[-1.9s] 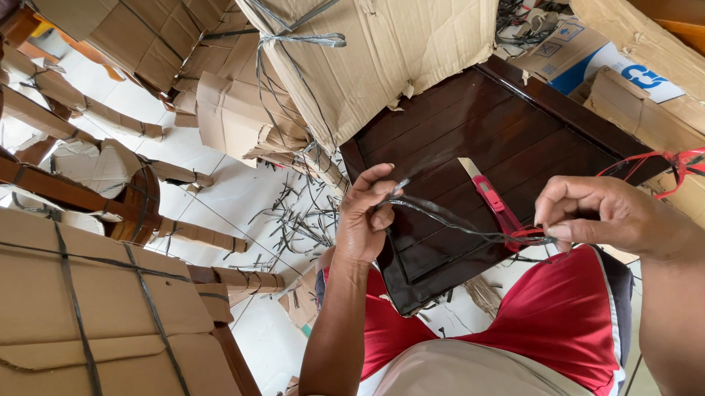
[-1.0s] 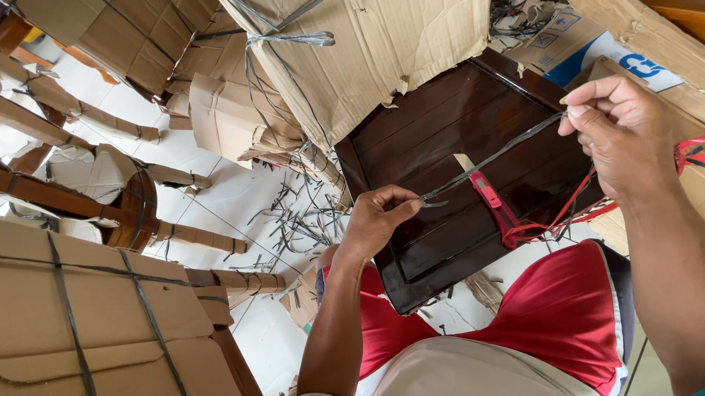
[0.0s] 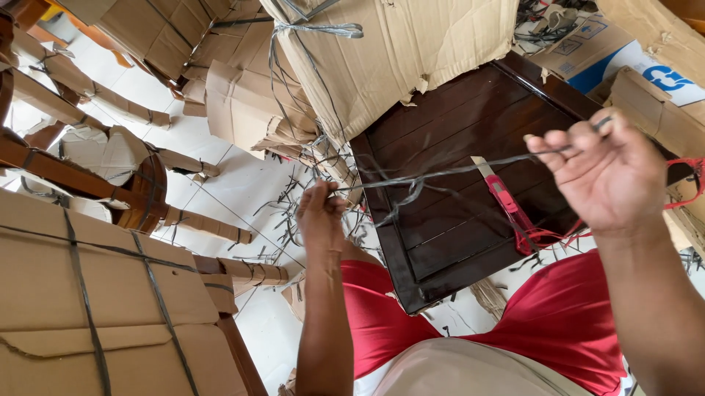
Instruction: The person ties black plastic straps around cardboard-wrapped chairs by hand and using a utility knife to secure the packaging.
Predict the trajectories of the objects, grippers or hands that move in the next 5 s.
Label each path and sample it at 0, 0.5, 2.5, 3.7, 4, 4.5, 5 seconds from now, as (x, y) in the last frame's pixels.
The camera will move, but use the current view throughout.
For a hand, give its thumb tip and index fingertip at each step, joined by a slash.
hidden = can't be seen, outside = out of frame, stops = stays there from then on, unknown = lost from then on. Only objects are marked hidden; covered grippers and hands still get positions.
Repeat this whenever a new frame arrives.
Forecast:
black plastic strap: (452, 172) (450, 198) (476, 197) (493, 152) (505, 145) (440, 192) (457, 148)
left hand: (321, 186)/(323, 189) (254, 224)/(252, 241) (370, 228)/(370, 235) (318, 213)/(309, 198) (414, 193)/(407, 204) (413, 190)/(429, 209) (323, 207)/(325, 223)
right hand: (610, 118)/(599, 136) (695, 104)/(693, 117) (672, 98)/(664, 129) (651, 104)/(667, 132) unknown

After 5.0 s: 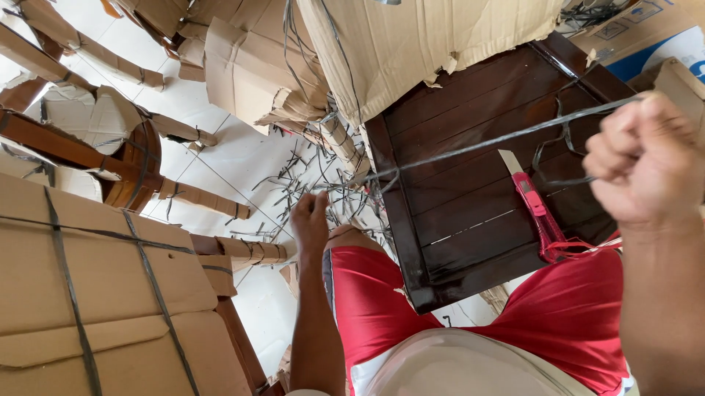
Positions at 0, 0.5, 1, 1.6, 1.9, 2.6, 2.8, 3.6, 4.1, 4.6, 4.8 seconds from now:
black plastic strap: (485, 144) (492, 156) (533, 149) (481, 151) (480, 142) (467, 130) (468, 133) (460, 142) (487, 155) (490, 144) (495, 144)
left hand: (328, 194)/(330, 212) (305, 205)/(305, 220) (418, 195)/(413, 177) (444, 176)/(441, 167) (445, 178)/(443, 172) (435, 177)/(441, 183) (437, 177)/(442, 184) (441, 186)/(438, 192) (406, 188)/(411, 196) (471, 205)/(460, 202) (447, 182)/(454, 186)
right hand: (631, 110)/(613, 139) (703, 120)/outside (697, 100)/(702, 123) (433, 219)/(437, 199) (440, 213)/(434, 198) (472, 195)/(466, 195) (487, 188)/(482, 187) (459, 180)/(452, 188) (503, 161)/(486, 177) (481, 163)/(467, 174) (489, 168)/(475, 181)

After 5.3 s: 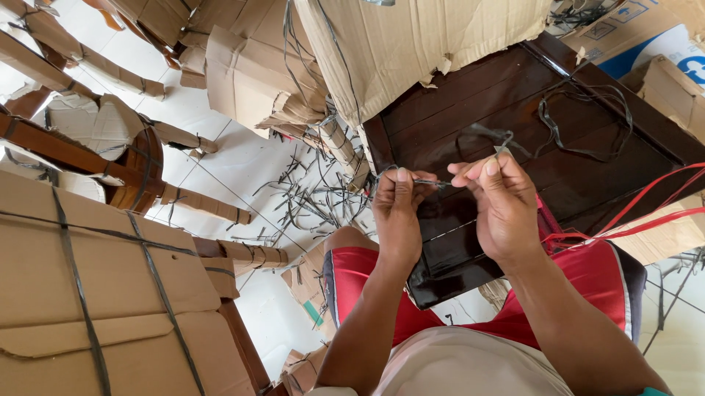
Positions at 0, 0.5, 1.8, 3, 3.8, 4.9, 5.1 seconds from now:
black plastic strap: (485, 143) (489, 139) (486, 132) (460, 146) (453, 146) (438, 157) (449, 158)
left hand: (400, 171)/(414, 181) (431, 178)/(445, 190) (450, 187)/(454, 182) (344, 166)/(367, 174) (432, 202)/(436, 201) (428, 207)/(420, 200) (429, 206)/(426, 204)
right hand: (492, 160)/(473, 178) (495, 153)/(476, 167) (489, 145)/(472, 159) (419, 200)/(424, 206) (440, 199)/(442, 215) (430, 195)/(433, 214) (434, 191)/(437, 209)

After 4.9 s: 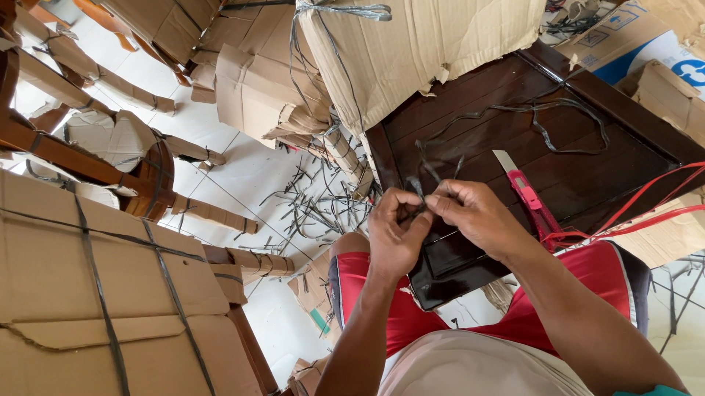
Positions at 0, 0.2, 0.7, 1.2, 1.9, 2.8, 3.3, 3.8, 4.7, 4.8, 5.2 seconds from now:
black plastic strap: (435, 160) (445, 160) (449, 165) (480, 152) (456, 206) (501, 118) (489, 145) (469, 152) (483, 145) stops
left hand: (427, 209)/(420, 202) (428, 208)/(425, 205) (388, 188)/(393, 193) (349, 181)/(356, 190) (286, 224)/(287, 225) (356, 209)/(362, 206) (388, 218)/(389, 219) (365, 218)/(371, 233) (396, 209)/(395, 199) (393, 201)/(392, 198) (368, 191)/(374, 198)
right hand: (429, 196)/(433, 215) (432, 193)/(436, 210) (422, 207)/(425, 220) (454, 196)/(453, 215) (525, 138)/(523, 160) (478, 166)/(492, 136) (414, 215)/(428, 217) (579, 103)/(580, 102) (441, 167)/(442, 189) (442, 165)/(441, 190) (443, 166)/(447, 188)

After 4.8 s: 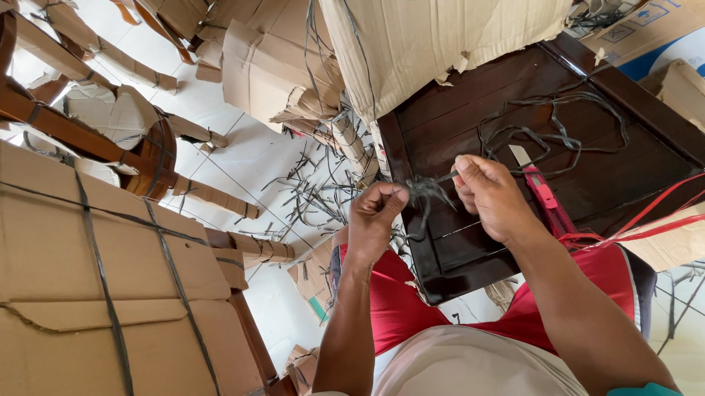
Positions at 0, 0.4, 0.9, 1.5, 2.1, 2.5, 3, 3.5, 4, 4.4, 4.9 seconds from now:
black plastic strap: (507, 137) (509, 140) (496, 143) (509, 144) (500, 146) (504, 147) (511, 137) (504, 142) (513, 137) (490, 156) hidden
left hand: (407, 193)/(407, 190) (381, 182)/(387, 189) (389, 197)/(383, 193) (448, 190)/(440, 160) (426, 174)/(427, 181) (451, 189)/(437, 172) (344, 174)/(338, 185) (421, 182)/(427, 178) (431, 172)/(395, 132) (458, 164)/(460, 171) unknown
right hand: (459, 158)/(456, 184) (461, 159)/(463, 182) (499, 141)/(492, 165) (481, 148)/(476, 174) (504, 143)/(496, 168) (518, 137)/(516, 163) (520, 136)/(527, 156) (437, 180)/(433, 196) (471, 179)/(480, 197) (500, 164)/(508, 177) unknown

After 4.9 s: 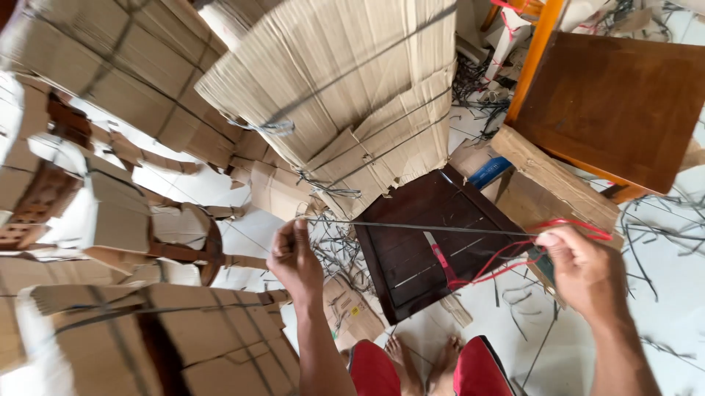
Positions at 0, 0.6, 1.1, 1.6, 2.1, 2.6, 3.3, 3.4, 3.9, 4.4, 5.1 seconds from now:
black plastic strap: (430, 228) (460, 179) outside outside outside (456, 110) (452, 165) (452, 158) (457, 161) (430, 192) (411, 219)
left hand: (304, 224)/(308, 229) (268, 166)/(281, 183) outside/(223, 12) outside outside (344, 116)/(343, 122) (300, 228)/(309, 231) (298, 224)/(306, 228) (318, 243)/(320, 248) (386, 215)/(392, 222) (385, 221)/(392, 226)
right hand: (547, 241)/(541, 244) (670, 230)/(641, 248) (529, 79)/(508, 89) outside outside (476, 104)/(472, 103) (441, 168)/(431, 170) (447, 161)/(437, 163) (465, 178)/(456, 180) (414, 225)/(409, 227) (386, 281)/(378, 278)

